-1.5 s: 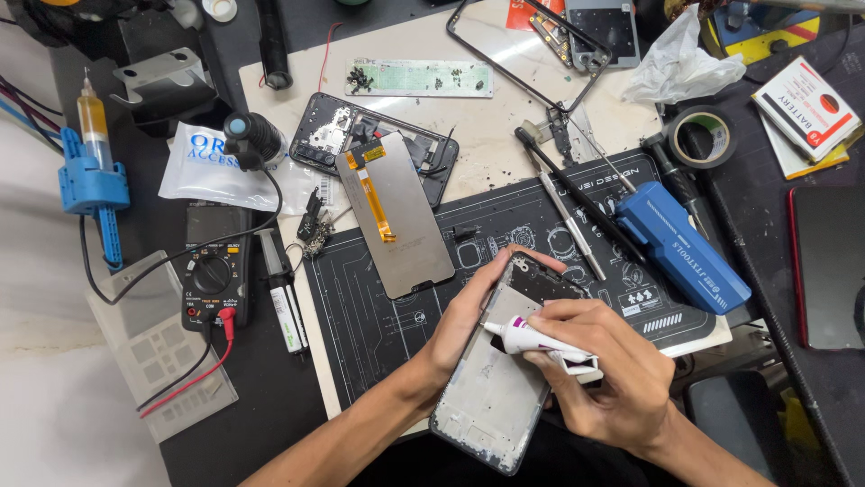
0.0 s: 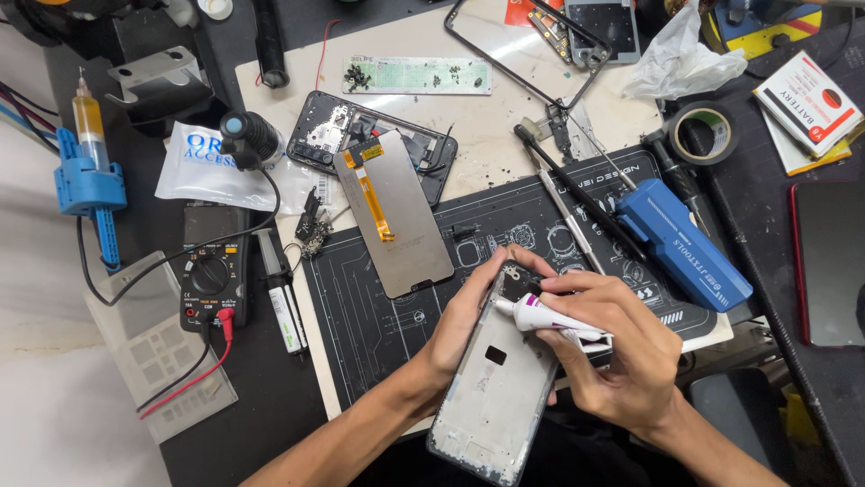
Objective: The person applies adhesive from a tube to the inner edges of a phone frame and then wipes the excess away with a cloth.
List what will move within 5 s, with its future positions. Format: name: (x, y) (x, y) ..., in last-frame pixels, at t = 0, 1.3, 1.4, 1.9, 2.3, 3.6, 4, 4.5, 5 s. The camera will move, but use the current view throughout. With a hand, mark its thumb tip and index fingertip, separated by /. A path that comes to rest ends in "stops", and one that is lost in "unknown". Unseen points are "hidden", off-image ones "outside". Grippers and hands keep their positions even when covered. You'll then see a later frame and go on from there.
white adhesive tube with purple label: (551, 321) (551, 316) (550, 323) (553, 315) (554, 320) (556, 319) (560, 311) stops
left hand: (497, 248)/(545, 278) (499, 252)/(550, 283) (500, 252)/(553, 284) (503, 253)/(553, 286) (503, 254)/(554, 285) (506, 254)/(556, 288) stops
right hand: (538, 326)/(554, 298) (538, 326)/(554, 296) (537, 327)/(553, 297) (539, 325)/(555, 295) (540, 326)/(555, 296) (544, 324)/(560, 293) (548, 317)/(566, 289) stops

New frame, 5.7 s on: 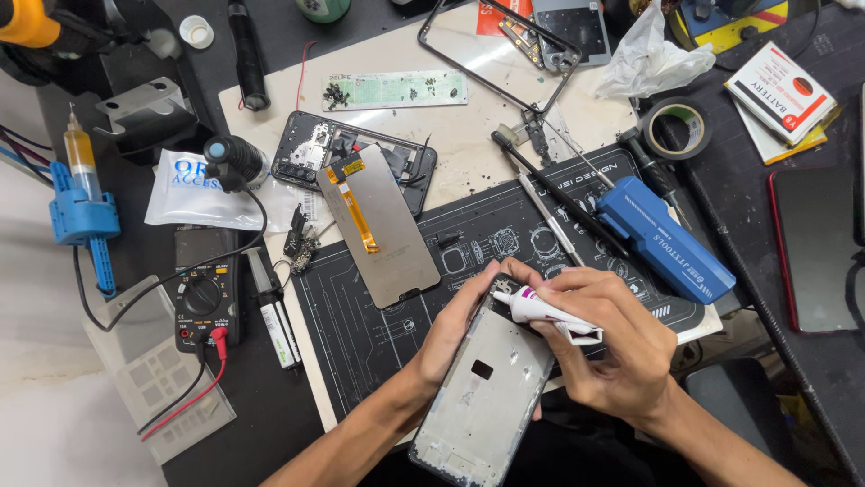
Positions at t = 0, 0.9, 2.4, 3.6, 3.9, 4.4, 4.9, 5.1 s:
silver and black phone frame: (482, 384) (485, 384) (488, 387) (494, 383) (496, 381) (537, 352) (528, 323) (514, 325)
white adhesive tube with purple label: (545, 313) (550, 303) (556, 302) (589, 282) (660, 216) (708, 209) (590, 299) (544, 318)
left hand: (488, 262)/(541, 295) (485, 264)/(549, 309) (488, 262)/(552, 308) (486, 260)/(541, 286) (488, 257)/(542, 286) (464, 261)/(530, 236) (428, 271)/(484, 242) (414, 281)/(476, 252)
right hand: (534, 319)/(549, 291) (538, 311)/(553, 285) (543, 305)/(558, 281) (575, 286)/(584, 277) (666, 226)/(643, 214) (744, 218)/(680, 208) (583, 323)/(577, 285) (542, 337)/(534, 295)

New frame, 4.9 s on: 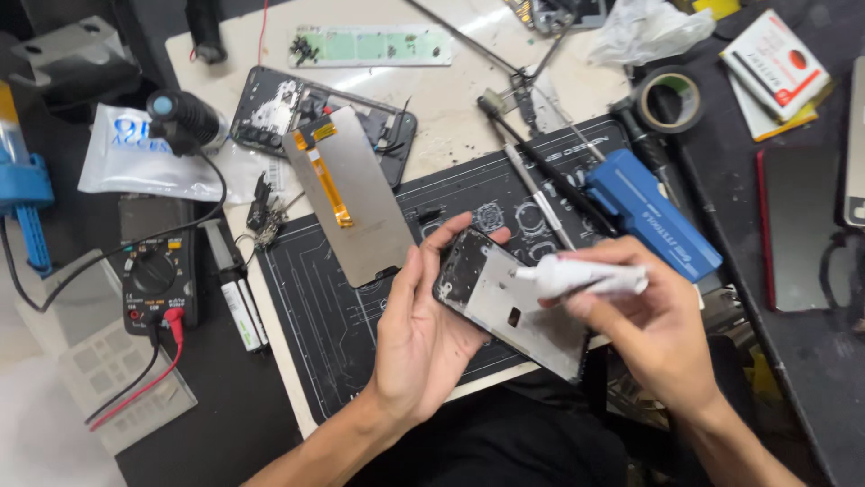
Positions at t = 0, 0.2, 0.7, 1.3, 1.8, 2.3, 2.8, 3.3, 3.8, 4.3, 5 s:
silver and black phone frame: (516, 303) (502, 305) (489, 298) (497, 306) stops
white adhesive tube with purple label: (581, 277) (533, 297) (488, 309) (527, 289) (493, 320) (485, 320) (485, 319) (483, 322) (485, 318) stops
left hand: (409, 247)/(471, 215) (394, 257)/(461, 225) (387, 256)/(459, 225) (408, 264)/(435, 213) (435, 277)/(479, 234) (423, 270)/(481, 237) (423, 270)/(481, 237) (423, 273)/(480, 237) stops
right hand: (573, 302)/(567, 262) (529, 316)/(524, 273) (484, 315)/(480, 281) (518, 299)/(515, 268) (484, 332)/(487, 289) (484, 328)/(480, 290) (481, 327)/(479, 290) (486, 325)/(479, 292) (486, 327)/(482, 292) (485, 326)/(483, 291) (493, 323)/(485, 292)

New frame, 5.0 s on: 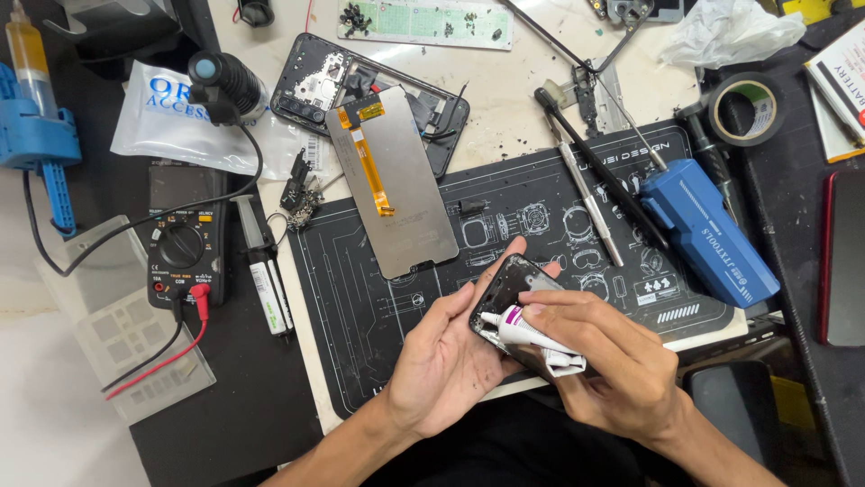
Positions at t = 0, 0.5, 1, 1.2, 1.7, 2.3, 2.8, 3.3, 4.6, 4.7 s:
white adhesive tube with purple label: (531, 335) (534, 331) (537, 327) (537, 327) (535, 327) (538, 325) (541, 323) (543, 320) stops
right hand: (533, 340)/(532, 310) (529, 337)/(534, 305) (531, 336)/(537, 302) (540, 332)/(540, 302) (540, 332)/(540, 301) (545, 329)/(545, 297) (547, 328)/(544, 296) (546, 325)/(549, 294) stops

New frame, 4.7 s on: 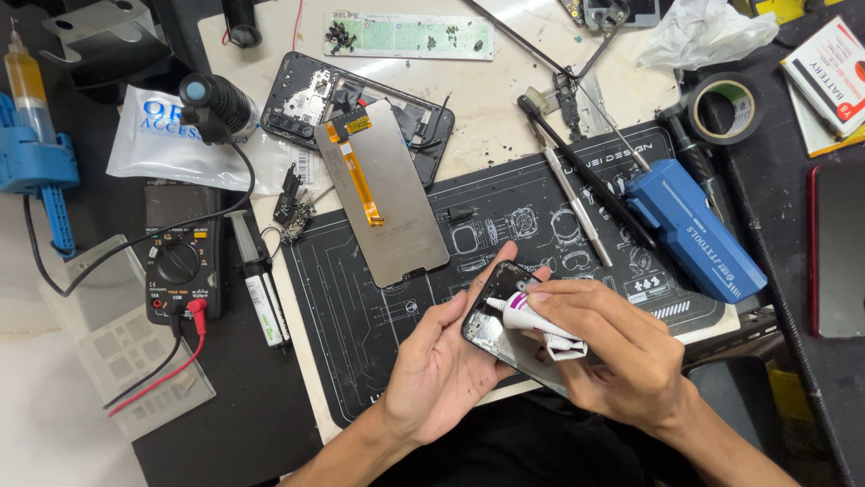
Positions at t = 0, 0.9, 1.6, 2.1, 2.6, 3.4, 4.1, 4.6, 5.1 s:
white adhesive tube with purple label: (535, 321) (540, 315) (541, 312) (545, 310) (545, 307) (546, 302) (550, 301) stops
right hand: (540, 327)/(540, 293) (546, 321)/(542, 289) (548, 318)/(545, 286) (553, 315)/(549, 284) (553, 312)/(548, 281) (554, 311)/(551, 281) (559, 308)/(555, 277) stops

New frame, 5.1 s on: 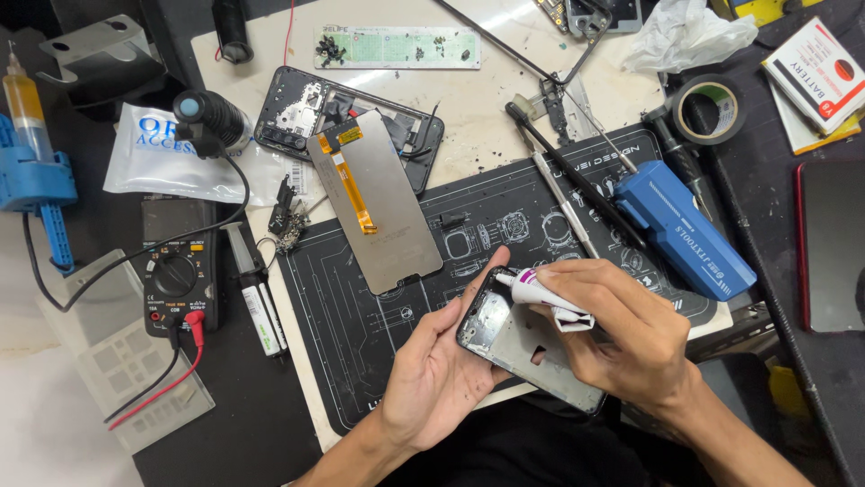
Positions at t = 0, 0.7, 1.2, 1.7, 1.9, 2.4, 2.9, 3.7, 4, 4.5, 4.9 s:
silver and black phone frame: (534, 341) (534, 341) (520, 310) (531, 328) (535, 335) (538, 340) stops
white adhesive tube with purple label: (545, 296) (549, 291) (726, 210) (634, 282) (566, 333) (534, 350) (532, 354) (529, 348) (530, 347) (530, 353) (526, 345)
left hand: (456, 302)/(507, 256) (455, 305)/(506, 256) (465, 402)/(457, 239) (528, 376)/(464, 282) (547, 395)/(476, 298) (547, 399)/(483, 305) stops
right hand: (550, 303)/(548, 274) (551, 298)/(552, 269) (703, 215)/(706, 201) (622, 306)/(623, 266) (555, 347)/(560, 304) (532, 348)/(535, 311) (533, 348)/(536, 315) (525, 345)/(531, 310) stops

